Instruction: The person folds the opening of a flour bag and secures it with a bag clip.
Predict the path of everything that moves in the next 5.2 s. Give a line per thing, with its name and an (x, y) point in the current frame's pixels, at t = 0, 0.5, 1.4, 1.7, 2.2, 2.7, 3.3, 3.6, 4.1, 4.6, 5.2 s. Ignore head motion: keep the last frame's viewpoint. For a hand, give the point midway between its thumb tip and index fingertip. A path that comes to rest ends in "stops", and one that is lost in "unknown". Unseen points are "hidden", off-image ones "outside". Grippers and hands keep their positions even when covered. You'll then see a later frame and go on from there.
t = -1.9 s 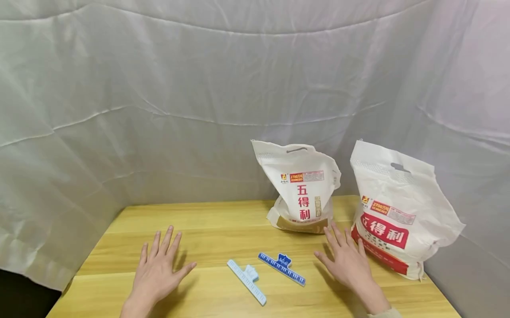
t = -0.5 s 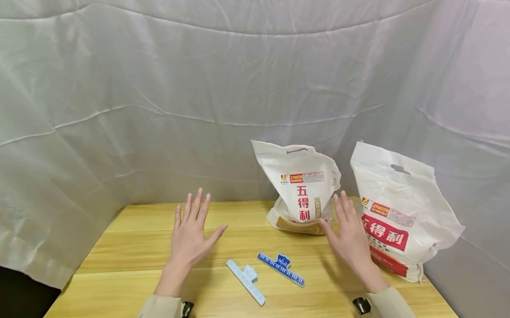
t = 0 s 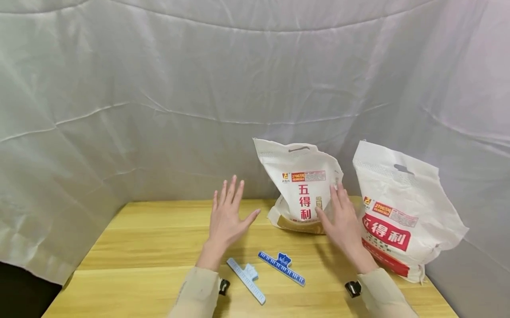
white flour bag with gold base: (302, 187) (302, 187) (302, 186) (297, 185) (284, 185) (263, 186) (232, 187) (217, 188) (193, 188) (173, 189) (164, 191)
left hand: (252, 194) (280, 193) (288, 194) (283, 193) (270, 193) (250, 196) (219, 197) (204, 197) (180, 197) (159, 200) (148, 203)
right hand: (326, 197) (322, 198) (321, 200) (317, 202) (304, 199) (284, 199) (254, 199) (239, 199) (217, 198) (198, 198) (189, 198)

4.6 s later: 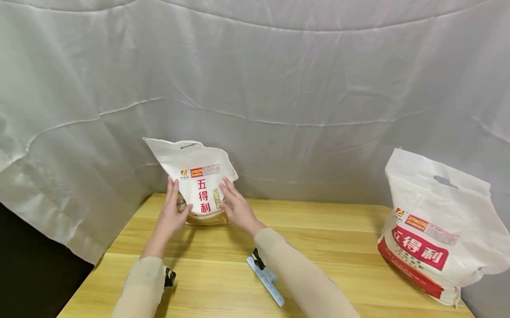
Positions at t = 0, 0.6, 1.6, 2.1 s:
left hand: (185, 192) (175, 194) (177, 175) (185, 148)
right hand: (222, 193) (213, 193) (230, 181) (230, 166)

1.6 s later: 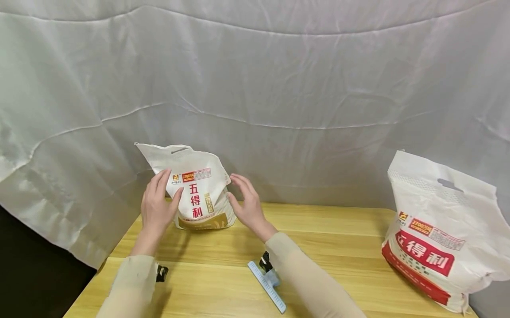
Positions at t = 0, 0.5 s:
left hand: (178, 179) (185, 152)
right hand: (230, 185) (230, 170)

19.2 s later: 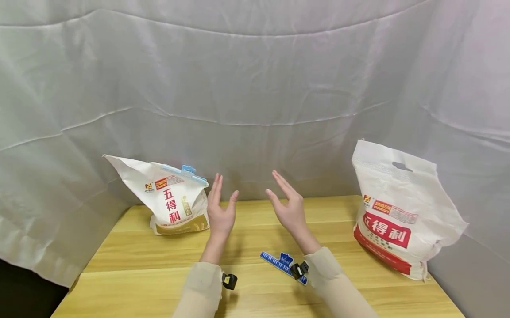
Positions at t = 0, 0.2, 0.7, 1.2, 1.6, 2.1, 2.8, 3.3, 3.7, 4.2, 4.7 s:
white flour bag with red base: (399, 212) (399, 212) (399, 212) (399, 212) (399, 212) (399, 212) (400, 208) (397, 209) (386, 207) (361, 199) (335, 193)
left hand: (231, 183) (244, 187) (286, 194) (323, 196) (348, 196) (367, 197) (371, 200) (367, 201) (358, 201) (336, 199) (312, 196)
right hand: (271, 182) (287, 183) (335, 193) (388, 203) (424, 217) (438, 232) (435, 231) (433, 231) (422, 227) (397, 215) (367, 203)

